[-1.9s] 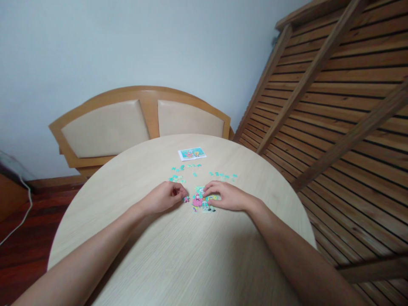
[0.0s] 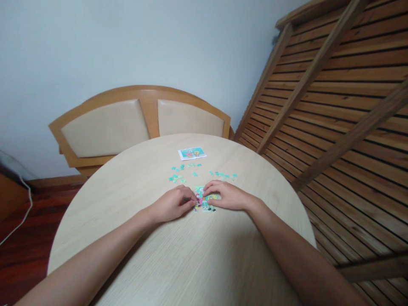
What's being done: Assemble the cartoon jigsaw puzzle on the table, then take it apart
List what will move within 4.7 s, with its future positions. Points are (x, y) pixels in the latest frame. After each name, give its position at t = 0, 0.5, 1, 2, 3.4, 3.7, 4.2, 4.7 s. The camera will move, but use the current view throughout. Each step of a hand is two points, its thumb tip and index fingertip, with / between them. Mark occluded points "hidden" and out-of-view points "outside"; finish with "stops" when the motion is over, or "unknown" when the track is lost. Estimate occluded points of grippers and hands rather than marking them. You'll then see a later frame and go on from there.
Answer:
left hand: (197, 203)/(198, 208) (199, 206)/(203, 206) (201, 210)/(204, 210) (204, 214)/(202, 207) (193, 207)/(202, 197) (181, 193)/(184, 192) (186, 201)/(189, 200) (187, 202)/(189, 200)
right hand: (208, 203)/(202, 199) (208, 202)/(203, 199) (208, 202)/(202, 199) (208, 203)/(202, 199) (200, 210)/(197, 208) (199, 208)/(198, 208) (201, 204)/(198, 203) (201, 203)/(199, 203)

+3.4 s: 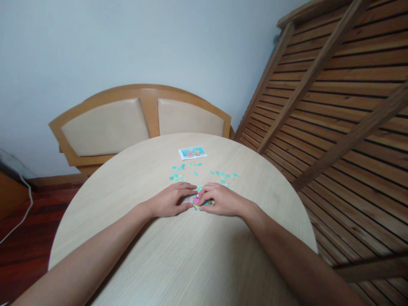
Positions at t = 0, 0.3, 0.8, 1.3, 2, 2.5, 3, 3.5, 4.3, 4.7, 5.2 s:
teal puzzle piece with pink tip: (187, 198) (187, 198) (186, 199) (186, 199) (188, 196) (190, 197) (190, 197) (192, 191) (194, 194) stops
left hand: (192, 206)/(201, 197) (181, 193)/(184, 192) (186, 201)/(188, 199) (187, 201)/(189, 200) (190, 197)/(190, 197) (192, 199)/(193, 198) (191, 198)/(192, 197) (191, 194)/(191, 193) (193, 191)/(193, 195) (193, 192)/(193, 195) (171, 197)/(166, 198)
right hand: (199, 209)/(197, 208) (198, 208)/(197, 208) (200, 204)/(198, 203) (200, 203)/(198, 203) (200, 203)/(198, 202) (200, 203)/(198, 202) (200, 203)/(198, 203) (200, 204)/(197, 203) (199, 206)/(197, 204) (201, 205)/(194, 198) (199, 204)/(194, 197)

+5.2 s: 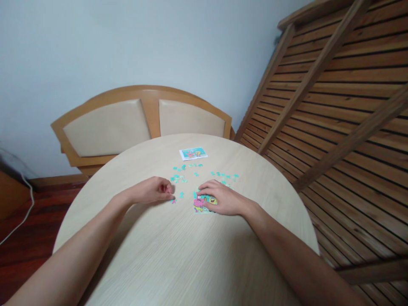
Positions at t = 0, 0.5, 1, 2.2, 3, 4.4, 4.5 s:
pink and teal puzzle piece: (173, 201) (173, 200) (174, 201) (192, 198) (191, 201) (191, 201) hidden
left hand: (174, 197)/(169, 198) (174, 204)/(175, 203) (172, 204)/(173, 202) (193, 198)/(192, 199) (181, 189)/(183, 184) (188, 191)/(194, 182) (194, 202)/(203, 192)
right hand: (202, 204)/(196, 197) (202, 205)/(196, 197) (202, 205)/(196, 197) (204, 205)/(198, 197) (216, 189)/(211, 184) (232, 195)/(231, 189) (232, 194)/(231, 191)

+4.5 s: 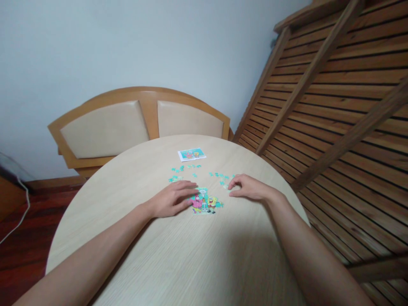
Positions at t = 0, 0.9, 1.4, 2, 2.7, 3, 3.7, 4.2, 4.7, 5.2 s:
partly assembled cartoon puzzle: (204, 201) (201, 196) (201, 195) (202, 196) (202, 196) (198, 196) (198, 196) (198, 196) (194, 193) (194, 194)
whitish green puzzle piece: (226, 187) (226, 187) (227, 189) (217, 191) (210, 191) (198, 200) (186, 205) (186, 206) (186, 210) (186, 210)
left hand: (191, 203)/(201, 193) (195, 202)/(201, 198) (195, 202)/(201, 198) (196, 202)/(202, 198) (199, 199)/(202, 194) (199, 195)/(199, 199) (187, 202)/(187, 206) (187, 202)/(188, 205) (170, 179)/(171, 177) (181, 185)/(184, 181)
right hand: (230, 195)/(229, 191) (229, 192)/(229, 188) (228, 194)/(229, 192) (215, 193)/(215, 192) (208, 191)/(212, 192) (196, 200)/(201, 199) (198, 209)/(193, 200) (198, 209)/(193, 200) (195, 217)/(186, 208) (196, 220)/(189, 212)

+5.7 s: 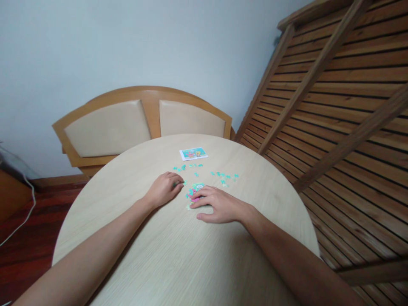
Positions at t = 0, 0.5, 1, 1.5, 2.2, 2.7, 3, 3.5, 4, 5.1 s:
light green puzzle piece: hidden hidden hidden (187, 183) (187, 183) (187, 183) (187, 183) (186, 182) (199, 186) (213, 192)
left hand: (183, 184)/(184, 184) (184, 184)/(187, 171) (179, 180)/(185, 177) (180, 182)/(184, 181) (179, 182)/(181, 183) (178, 182)/(179, 183) (178, 183)/(179, 183) (182, 181)/(181, 183) (200, 194)/(198, 192) (201, 212)/(210, 205)
right hand: (197, 218)/(190, 210) (198, 217)/(191, 211) (198, 217)/(190, 210) (198, 219)/(191, 211) (216, 190)/(211, 189) (214, 198)/(206, 194) (214, 199)/(206, 194) (213, 197)/(206, 194) (203, 192)/(196, 189) (214, 193)/(213, 192)

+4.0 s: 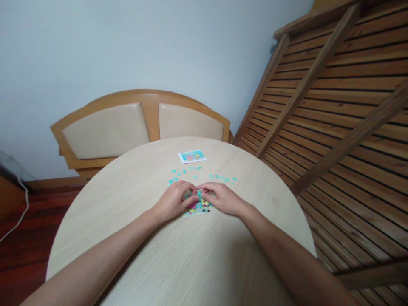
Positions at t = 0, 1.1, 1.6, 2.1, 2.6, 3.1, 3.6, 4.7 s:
light green puzzle piece: (197, 189) (211, 195) hidden hidden hidden hidden hidden hidden
pale teal puzzle piece: (181, 192) (181, 192) (181, 192) (181, 192) (182, 193) (184, 193) (188, 190) (209, 196)
left hand: (198, 197)/(197, 195) (199, 215)/(208, 208) (182, 193)/(184, 193) (182, 193)/(183, 193) (183, 193)/(183, 193) (183, 194)/(187, 194) (188, 191)/(188, 187) (195, 208)/(202, 199)
right hand: (201, 195)/(194, 193) (212, 196)/(211, 195) (212, 196)/(212, 196) (212, 196)/(211, 196) (212, 196)/(210, 196) (209, 209)/(205, 199) (203, 201)/(198, 194) (211, 195)/(207, 196)

